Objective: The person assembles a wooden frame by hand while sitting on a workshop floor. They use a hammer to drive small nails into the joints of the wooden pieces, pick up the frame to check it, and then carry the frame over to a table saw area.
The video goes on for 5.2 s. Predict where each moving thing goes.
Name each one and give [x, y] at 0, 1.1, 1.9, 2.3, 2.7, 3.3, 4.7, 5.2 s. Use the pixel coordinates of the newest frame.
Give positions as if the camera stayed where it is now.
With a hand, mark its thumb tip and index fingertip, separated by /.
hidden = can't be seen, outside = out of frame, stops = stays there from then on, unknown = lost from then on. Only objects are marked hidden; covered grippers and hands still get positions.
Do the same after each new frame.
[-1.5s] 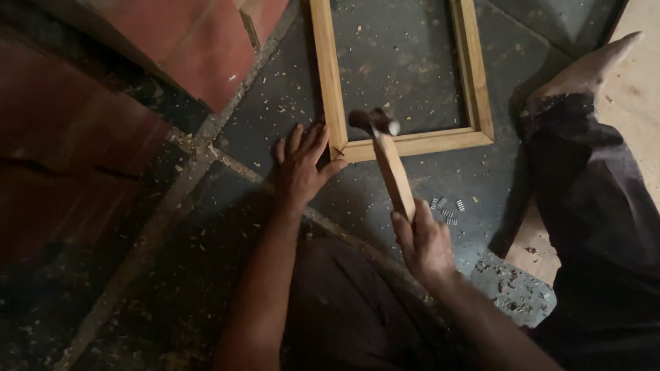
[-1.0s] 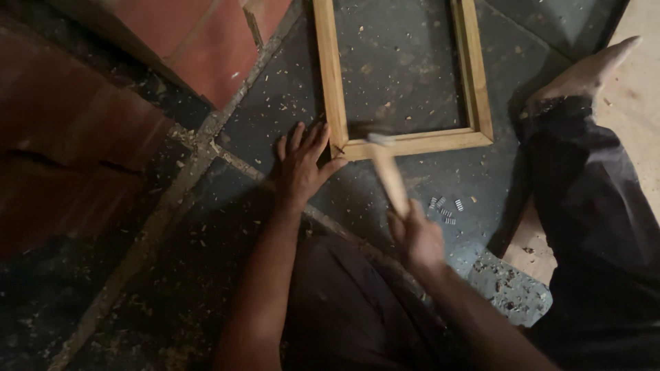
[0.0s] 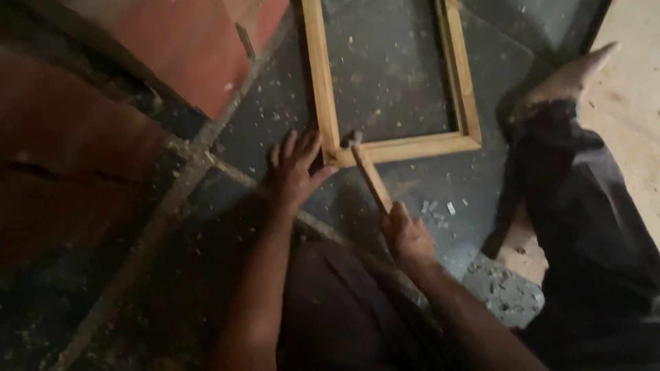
wooden-handled hammer: [373, 179] [369, 180] [362, 186] [362, 185] [372, 184] [362, 186] [363, 179] [371, 185]
left hand: [334, 167]/[317, 133] [334, 128]/[313, 126] [334, 129]/[310, 127] [335, 128]/[310, 125] [335, 130]/[311, 129] [336, 137]/[311, 134] [337, 133]/[311, 127] [340, 133]/[310, 126]
right hand: [385, 222]/[393, 221] [388, 208]/[389, 220] [378, 222]/[384, 221] [380, 221]/[385, 222] [383, 218]/[388, 218] [382, 226]/[389, 221] [381, 213]/[389, 212] [389, 216]/[390, 226]

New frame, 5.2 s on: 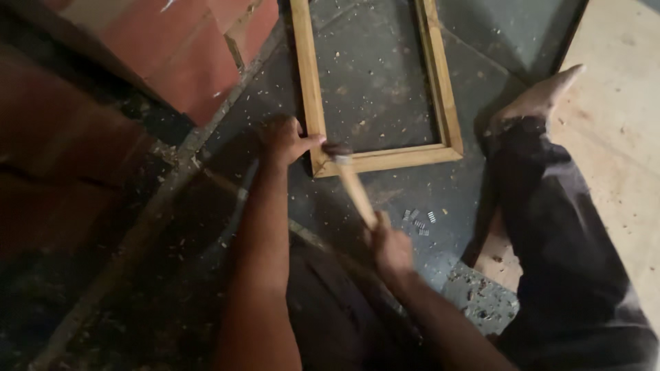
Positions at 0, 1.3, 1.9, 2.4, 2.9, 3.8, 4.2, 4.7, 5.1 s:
wooden frame: [374, 78] [376, 69] [384, 67] [556, 128] [601, 157] [615, 152] [561, 178] outside outside
wooden-handled hammer: [356, 192] [434, 316] stops
left hand: [323, 142]/[294, 135] [293, 140]/[291, 143] [281, 134]/[277, 129] [421, 206]/[425, 202] [473, 222]/[495, 201] [476, 208]/[497, 180] [438, 235]/[432, 226] [526, 199]/[506, 119] [615, 217]/[608, 159]
right hand: [371, 221]/[374, 230] [391, 210]/[393, 181] [379, 184]/[388, 151] [658, 247]/[652, 220] outside outside outside/[624, 255] outside outside

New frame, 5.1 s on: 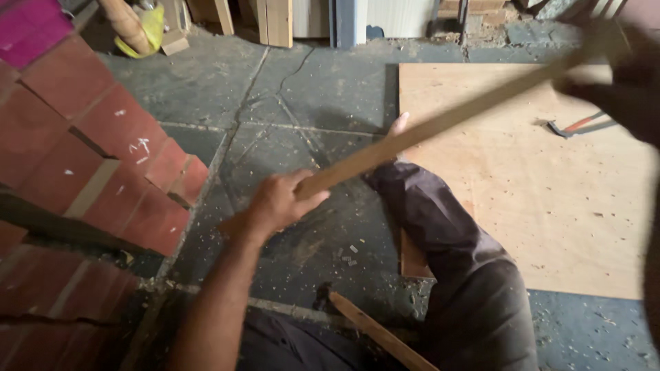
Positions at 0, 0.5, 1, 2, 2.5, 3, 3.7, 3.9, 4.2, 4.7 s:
wooden frame: [423, 134] [354, 120] [313, 151] [298, 177] [299, 177] [298, 179] [280, 187] stops
corrugated metal nail: hidden hidden hidden hidden hidden hidden [313, 273] [315, 274] [271, 256] [257, 256]
left hand: [325, 194]/[313, 171] [366, 126]/[356, 136] [259, 230]/[255, 236] [269, 240]/[260, 243] [272, 245]/[264, 253] [274, 245]/[267, 253] [301, 271]/[304, 270] [302, 272]/[305, 269] [265, 260]/[267, 256] [251, 261]/[251, 258]
right hand: [487, 184]/[493, 142] [316, 256]/[347, 215] [376, 210]/[364, 190] [359, 212]/[364, 198] [355, 239]/[357, 239] [349, 251]/[353, 253] [312, 273]/[313, 269] [311, 282]/[312, 271] [350, 343]/[352, 312] [336, 361]/[338, 332]

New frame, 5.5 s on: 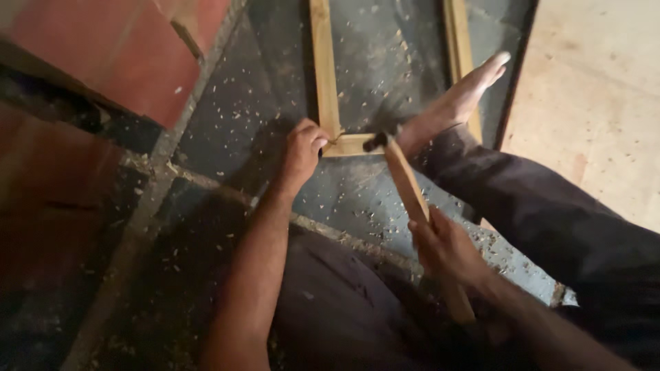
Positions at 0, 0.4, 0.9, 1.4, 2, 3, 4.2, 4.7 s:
wooden frame: [394, 70] [394, 70] [394, 70] [394, 70] [394, 70] [387, 65] [390, 57] [387, 52]
wooden-handled hammer: [415, 204] [391, 178] [378, 175] [375, 178] [380, 172] [400, 155] [446, 169] [375, 173]
left hand: [325, 142]/[327, 138] [325, 141]/[330, 137] [325, 140]/[329, 137] [326, 138]/[329, 137] [321, 121]/[318, 123] [331, 117]/[316, 123] stops
right hand: [413, 224]/[416, 234] [398, 206]/[407, 214] [388, 202]/[398, 202] [386, 203]/[396, 200] [390, 199]/[401, 203] [398, 193]/[405, 191] [397, 205]/[402, 203] [389, 199]/[397, 193]

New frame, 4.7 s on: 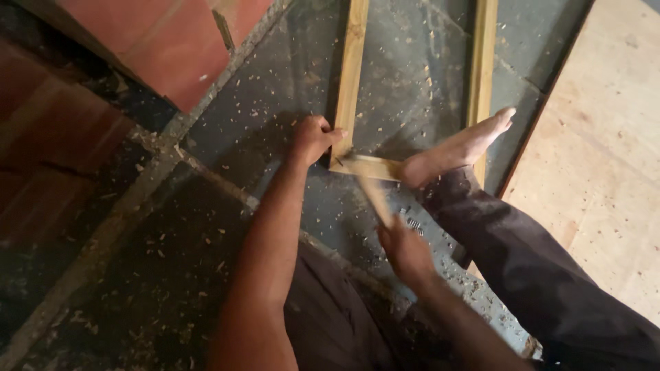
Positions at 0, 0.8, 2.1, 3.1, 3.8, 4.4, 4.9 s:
wooden frame: [412, 87] [413, 75] [424, 59] [439, 65] [368, 78] [365, 78] [378, 77]
wooden-handled hammer: [375, 196] [370, 183] [419, 298] [448, 322] [436, 333] [436, 338] [427, 336]
corrugated metal nail: hidden hidden hidden hidden hidden [404, 220] [357, 180]
left hand: [344, 134]/[329, 136] [342, 131]/[328, 132] [340, 164]/[317, 153] [411, 180]/[417, 166] [374, 187]/[376, 182] [406, 221]/[405, 220] [316, 159]/[314, 160]
right hand: [387, 227]/[395, 222] [382, 219]/[391, 217] [424, 345]/[420, 325] [457, 368]/[449, 349] outside/[436, 354] outside/[437, 344] [440, 370]/[430, 347]

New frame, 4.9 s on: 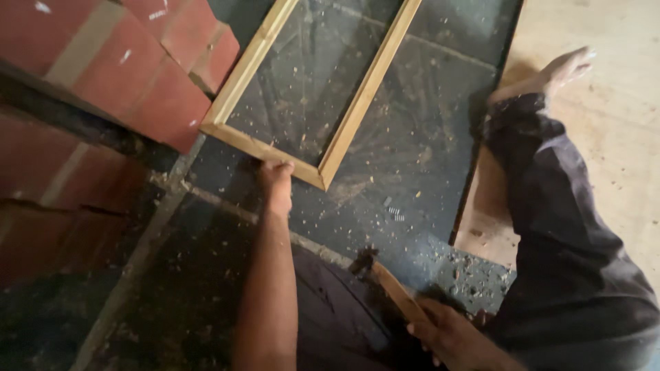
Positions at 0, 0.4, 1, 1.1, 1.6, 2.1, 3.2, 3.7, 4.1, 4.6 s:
wooden frame: [307, 82] [293, 78] [293, 78] [293, 78] [293, 78] [293, 78] [293, 78] [293, 78] [281, 94] [277, 96]
wooden-handled hammer: [400, 298] [398, 294] [380, 227] [372, 226] [376, 232] [377, 192] [361, 184] [369, 188] [357, 191] [352, 188]
corrugated metal nail: [329, 175] [289, 152] [315, 143] [312, 145] [319, 157] [324, 164] stops
left hand: [292, 163]/[291, 165] [291, 152]/[287, 154] [316, 140]/[315, 139] [313, 142]/[312, 141] [315, 159]/[313, 151] [323, 165]/[319, 164] [323, 163]/[319, 162] [302, 163]/[303, 150] [307, 173]/[304, 153] [305, 173]/[303, 152]
right hand: [411, 325]/[408, 310] [405, 317]/[401, 304] [375, 218]/[370, 224] [366, 218]/[361, 221] [375, 233]/[371, 243] [385, 228]/[393, 215] [373, 224]/[380, 212] [375, 220]/[385, 215] [366, 219]/[376, 209] [365, 221]/[373, 209]

